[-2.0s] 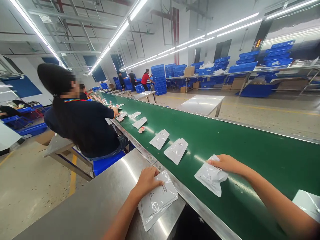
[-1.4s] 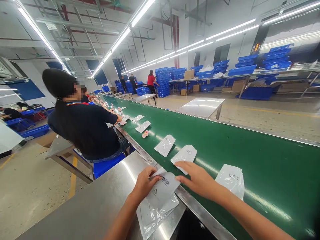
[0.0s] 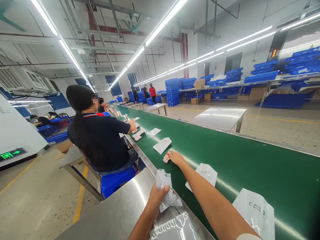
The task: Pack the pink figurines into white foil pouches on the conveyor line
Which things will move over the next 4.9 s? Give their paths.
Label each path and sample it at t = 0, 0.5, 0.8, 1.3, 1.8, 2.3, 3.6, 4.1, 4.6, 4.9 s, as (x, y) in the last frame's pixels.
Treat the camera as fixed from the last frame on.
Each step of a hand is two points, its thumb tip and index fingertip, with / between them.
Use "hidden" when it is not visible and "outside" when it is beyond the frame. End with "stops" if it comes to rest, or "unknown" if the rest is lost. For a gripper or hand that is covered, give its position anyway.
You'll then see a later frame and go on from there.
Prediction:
white foil pouch: (166, 190) (168, 195) (178, 205) (195, 220) (214, 194) outside outside outside hidden hidden
pink figurine: (166, 158) (168, 177) hidden hidden hidden hidden hidden hidden hidden hidden
white foil pouch: (173, 229) (173, 229) (173, 229) (173, 229) (173, 229) (174, 234) (169, 202) (159, 193) (156, 191) (156, 192)
pink figurine: hidden hidden hidden hidden (147, 153) (147, 153) (147, 153) (147, 153) (155, 166) (159, 174)
left hand: (170, 185)/(170, 183) (174, 190)/(172, 187) (182, 199)/(179, 191) (200, 218)/(197, 203) (178, 230)/(172, 216) (174, 219)/(172, 219) (168, 196)/(170, 192) (158, 184)/(161, 183) (159, 183)/(162, 182) (159, 183)/(162, 181)
right hand: (168, 154)/(169, 154) (174, 155)/(175, 160) (176, 179)/(180, 183) (189, 214)/(189, 219) (215, 172)/(220, 181) (210, 195)/(207, 190) (206, 197)/(201, 201) (173, 161)/(172, 163) (157, 161)/(160, 162) (163, 173)/(169, 171)

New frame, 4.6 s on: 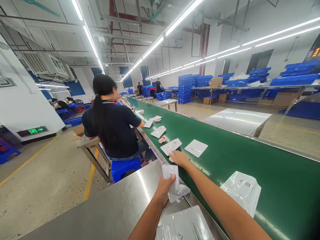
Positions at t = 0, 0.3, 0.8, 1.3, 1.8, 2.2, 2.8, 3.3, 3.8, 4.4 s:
white foil pouch: (174, 182) (174, 185) (182, 205) hidden hidden hidden hidden hidden hidden hidden
pink figurine: (171, 159) (177, 166) (193, 167) (242, 212) hidden hidden hidden hidden hidden hidden
white foil pouch: (196, 148) (196, 148) (196, 148) (196, 148) (196, 148) (196, 148) (268, 193) (260, 227) outside (216, 217)
pink figurine: (162, 139) (162, 139) (162, 139) (162, 139) (162, 139) (162, 139) (162, 139) (162, 139) (162, 139) (208, 171)
left hand: (174, 176)/(176, 175) (175, 176)/(176, 174) (178, 178)/(179, 177) (207, 201)/(199, 191) outside (213, 214)/(213, 202) (226, 221)/(226, 201) (229, 208)/(226, 198) (207, 208)/(210, 200) (208, 205)/(203, 196)
right hand: (170, 154)/(172, 156) (176, 167)/(182, 166) (189, 165)/(189, 163) (203, 182)/(204, 184) outside (299, 211)/(305, 216) (244, 184)/(243, 190) (245, 189)/(233, 176) (212, 199)/(217, 205) (213, 163)/(213, 171)

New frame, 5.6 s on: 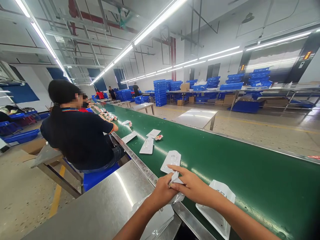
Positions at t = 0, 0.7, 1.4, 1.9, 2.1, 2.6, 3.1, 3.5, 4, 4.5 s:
white foil pouch: (176, 182) (199, 174) (199, 174) (199, 174) (199, 174) hidden hidden hidden hidden hidden
white foil pouch: (154, 133) (154, 133) (154, 133) (156, 137) (161, 136) (150, 139) (138, 155) (151, 168) (155, 173) (158, 172)
pink figurine: (158, 137) (158, 137) (158, 137) (158, 137) (158, 137) (158, 137) (158, 137) (158, 137) (186, 153) (166, 158)
left hand: (181, 186)/(180, 184) (146, 161)/(148, 160) (145, 162)/(147, 161) (144, 167)/(144, 166) (143, 166)/(144, 165) (146, 163)/(143, 155) (145, 159)/(148, 155) (157, 163)/(161, 162) (166, 172)/(167, 172) (169, 174)/(168, 168)
right hand: (173, 184)/(172, 190) (203, 160)/(205, 159) (169, 154)/(168, 154) (159, 139)/(161, 141) (157, 142)/(159, 140) (154, 141)/(155, 143) (146, 151)/(146, 144) (163, 152)/(165, 155) (186, 148)/(190, 151) (173, 150)/(176, 155)

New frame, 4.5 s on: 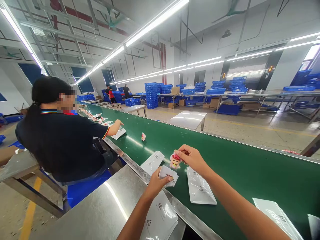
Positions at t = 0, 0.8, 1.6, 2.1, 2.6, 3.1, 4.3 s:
white foil pouch: (169, 176) (171, 186) (182, 178) (227, 199) (227, 199) (227, 199) hidden
pink figurine: (175, 160) (171, 170) hidden hidden hidden hidden hidden
white foil pouch: (161, 217) (161, 217) (161, 217) (158, 218) (159, 207) (174, 197) (155, 172)
pink figurine: (143, 137) (143, 137) (143, 137) (143, 137) (143, 137) (143, 137) (165, 156)
left hand: (171, 177)/(169, 171) (176, 179)/(174, 172) (167, 176)/(165, 164) (159, 198)/(157, 196) (155, 190)/(155, 188) (177, 190)/(176, 192) (159, 170)/(158, 170)
right hand: (176, 152)/(179, 156) (174, 163)/(176, 169) (190, 162)/(194, 171) (203, 162)/(200, 158) (169, 194)/(164, 182) (175, 181)/(182, 185) (167, 161)/(166, 157)

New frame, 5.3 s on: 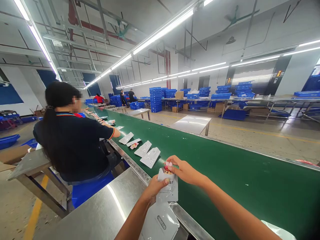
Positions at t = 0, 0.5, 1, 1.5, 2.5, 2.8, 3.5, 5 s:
white foil pouch: (167, 185) (175, 185) (193, 178) (202, 178) (233, 179) (233, 179) (233, 179) hidden
white foil pouch: (134, 142) (134, 142) (134, 142) (134, 142) (147, 150) (179, 180) (173, 194) (166, 186)
pink figurine: (134, 145) (134, 145) (134, 145) (134, 145) (134, 145) (134, 145) (134, 145) (172, 171)
left hand: (169, 180)/(170, 178) (176, 185)/(177, 180) unknown
right hand: (170, 167)/(166, 163) (172, 181)/(169, 189) (191, 166)/(196, 175) (213, 167)/(211, 170) (203, 167)/(198, 166) (184, 175)/(174, 170) (180, 180)/(189, 187) (171, 165)/(174, 171)

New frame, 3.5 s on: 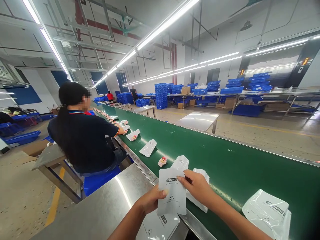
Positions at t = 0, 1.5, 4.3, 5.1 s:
white foil pouch: (171, 191) (166, 183) (235, 207) (235, 207)
pink figurine: (162, 161) (171, 169) hidden hidden
white foil pouch: (160, 225) (160, 225) (160, 225) (152, 220)
left hand: (166, 193)/(174, 182) (170, 183)/(169, 180) outside/(156, 210) (139, 212)/(140, 199)
right hand: (180, 178)/(190, 186) (172, 163)/(175, 169) (160, 205)/(162, 207) (152, 202)/(153, 201)

